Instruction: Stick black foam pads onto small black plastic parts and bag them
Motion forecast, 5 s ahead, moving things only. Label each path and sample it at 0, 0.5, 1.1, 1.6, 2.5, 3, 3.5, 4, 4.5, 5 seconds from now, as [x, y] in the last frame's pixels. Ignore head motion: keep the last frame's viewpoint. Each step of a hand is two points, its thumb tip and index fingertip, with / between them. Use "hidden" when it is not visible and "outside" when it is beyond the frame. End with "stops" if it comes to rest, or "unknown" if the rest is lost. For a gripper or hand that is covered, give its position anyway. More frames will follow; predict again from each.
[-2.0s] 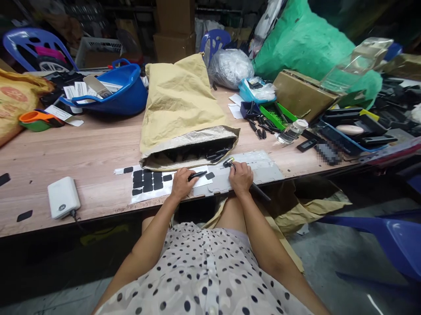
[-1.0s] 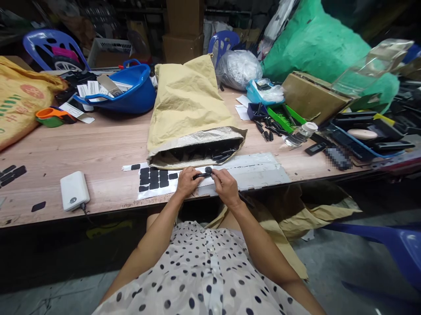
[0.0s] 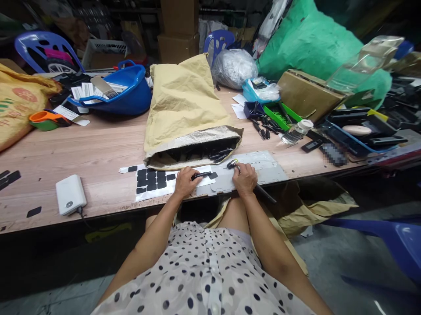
small hammer with dark handle: [253, 182] [251, 180] [250, 182] [250, 181] [222, 186] [226, 188] [253, 183] [250, 181] stops
small black plastic part: [201, 175] [208, 209] hidden hidden hidden hidden hidden hidden hidden hidden
left hand: [199, 177]/[199, 174] [205, 211]/[206, 210] [190, 157]/[185, 157] [195, 175]/[195, 173] [198, 177]/[199, 175] [198, 177]/[199, 174] [198, 178]/[199, 174] [198, 177]/[198, 176] [199, 212]/[199, 214] [190, 175]/[190, 177]
right hand: [236, 169]/[234, 165] [235, 168]/[234, 164] [234, 168]/[232, 164] [234, 168]/[233, 164] [207, 173]/[202, 170] [210, 175]/[205, 172] [236, 169]/[233, 165] stops

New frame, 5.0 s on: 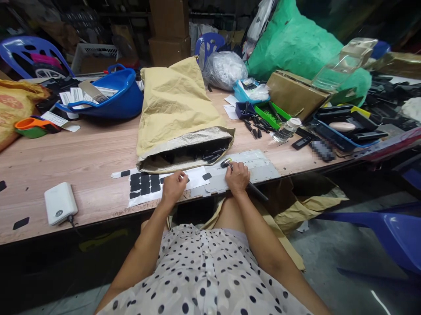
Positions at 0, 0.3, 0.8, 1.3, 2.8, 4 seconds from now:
left hand: [185, 177]/[186, 179] [173, 161]/[170, 161] [186, 180]/[186, 179] [193, 180]/[193, 176] [194, 180]/[194, 175] [198, 217]/[201, 216]
right hand: [229, 168]/[228, 164] [229, 167]/[228, 164] [229, 168]/[229, 165] [229, 167]/[228, 164] [224, 170]/[220, 166] [226, 168]/[224, 165]

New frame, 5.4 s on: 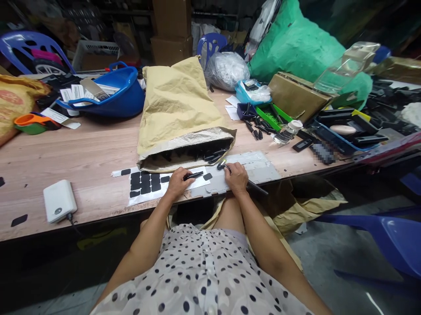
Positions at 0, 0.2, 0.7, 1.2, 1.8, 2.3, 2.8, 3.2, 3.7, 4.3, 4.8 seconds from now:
small hammer with dark handle: [243, 179] [241, 180] [217, 189] [220, 189] [251, 182] [248, 179] [248, 179] [248, 178] [247, 179] [247, 179] [230, 181]
left hand: [192, 178]/[193, 175] [193, 178]/[194, 175] [194, 179]/[195, 178] [194, 178]/[196, 176] [195, 179]/[196, 176] [198, 182]/[197, 182] [200, 213]/[202, 211] [174, 158]/[167, 159] [166, 164]/[163, 167] [192, 180]/[193, 177] [195, 179]/[196, 177]
right hand: [227, 168]/[225, 165] [225, 168]/[222, 165] [200, 177]/[195, 174] [205, 176]/[200, 173] [236, 167]/[233, 164] [233, 166]/[232, 163] [233, 166]/[232, 163] [232, 166]/[232, 163] [232, 166]/[232, 163] [233, 166]/[232, 163] [219, 169]/[214, 166]

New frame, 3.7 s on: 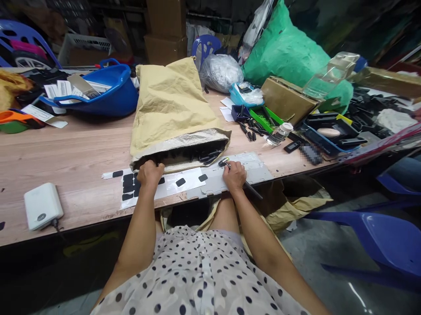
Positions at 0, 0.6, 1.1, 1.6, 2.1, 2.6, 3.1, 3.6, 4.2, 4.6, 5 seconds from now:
small hammer with dark handle: [241, 179] [241, 179] [225, 182] [217, 189] [227, 184] [238, 180] stops
small black plastic part: hidden [189, 178] [189, 178] [190, 179] [190, 178] [191, 178] [201, 215] hidden hidden hidden hidden
small black plastic part: hidden hidden hidden hidden hidden hidden hidden hidden hidden [195, 165] [189, 178]
left hand: [161, 166]/[157, 168] [187, 181]/[188, 179] [190, 180]/[191, 178] [191, 180]/[192, 178] [191, 181]/[192, 178] [191, 181]/[191, 179] [200, 215]/[201, 215] [193, 224]/[195, 219] [208, 163]/[209, 162] [194, 170]/[194, 168] [189, 181]/[189, 178]
right hand: [227, 167]/[226, 164] [227, 167]/[226, 163] [214, 170]/[209, 167] [201, 178]/[195, 175] [214, 173]/[209, 170] [221, 173]/[217, 170] stops

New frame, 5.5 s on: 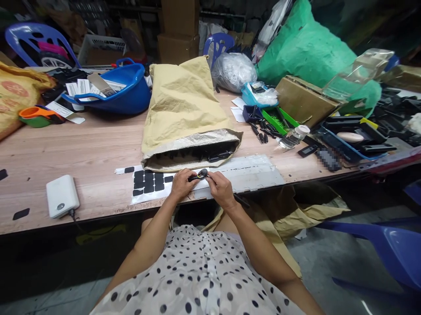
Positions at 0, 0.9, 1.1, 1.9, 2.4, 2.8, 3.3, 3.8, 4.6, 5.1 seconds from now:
small hammer with dark handle: [224, 189] [242, 187] [256, 183] [253, 176] [252, 177] [252, 177] [253, 178] [236, 183] [228, 189] [257, 184]
small black plastic part: [195, 177] [198, 177] [198, 177] [203, 214] hidden hidden hidden hidden hidden hidden
small black plastic part: hidden hidden hidden hidden hidden [224, 153] [200, 177] stops
left hand: [197, 179]/[197, 177] [198, 180]/[198, 176] [198, 180]/[199, 177] [200, 216]/[200, 216] [220, 169]/[221, 165] [220, 159]/[221, 156] [199, 180]/[200, 176] stops
right hand: [208, 177]/[202, 172] [226, 174]/[221, 170] [236, 172]/[232, 170] [235, 168]/[232, 166] [234, 168]/[232, 166] [234, 169]/[232, 166] [236, 169]/[235, 168] [224, 171]/[219, 168] [215, 177]/[210, 173] [243, 170]/[240, 166]

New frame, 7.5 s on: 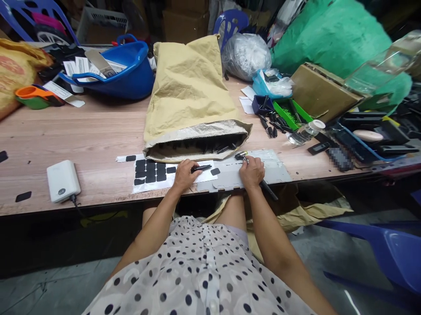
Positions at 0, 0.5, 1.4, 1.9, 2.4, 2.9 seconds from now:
small hammer with dark handle: [257, 178] [226, 182] [235, 180] [259, 178] stops
small black plastic part: [201, 167] [201, 168] [202, 169] [203, 169] [209, 208] [219, 190]
left hand: [199, 170]/[199, 168] [199, 170]/[201, 168] [200, 172]/[201, 169] [201, 171]/[201, 169] [206, 208]/[207, 210] [218, 192]/[219, 191]
right hand: [245, 162]/[244, 158] [215, 171]/[209, 166] [224, 169]/[219, 163] [246, 164]/[245, 158] stops

